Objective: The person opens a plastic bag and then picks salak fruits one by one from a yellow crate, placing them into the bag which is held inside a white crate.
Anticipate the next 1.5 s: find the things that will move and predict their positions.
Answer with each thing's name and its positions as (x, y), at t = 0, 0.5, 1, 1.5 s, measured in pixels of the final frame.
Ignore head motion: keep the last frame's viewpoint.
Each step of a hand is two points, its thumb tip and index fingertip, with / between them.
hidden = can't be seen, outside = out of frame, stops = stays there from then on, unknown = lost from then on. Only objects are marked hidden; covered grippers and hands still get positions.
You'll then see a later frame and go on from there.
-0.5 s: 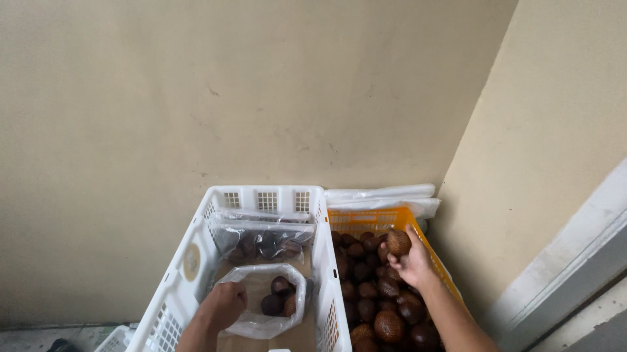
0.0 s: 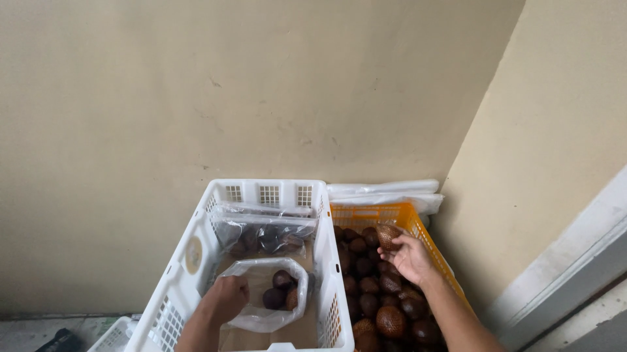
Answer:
brown salak fruit: (389, 238) (383, 246) (355, 240) (249, 289)
left hand: (239, 291)/(244, 298) (240, 290)/(240, 298) (245, 286)/(244, 293) (229, 271)/(234, 274)
right hand: (393, 243)/(388, 227) (370, 263)/(377, 237) (342, 251)/(353, 227) (258, 303)/(256, 292)

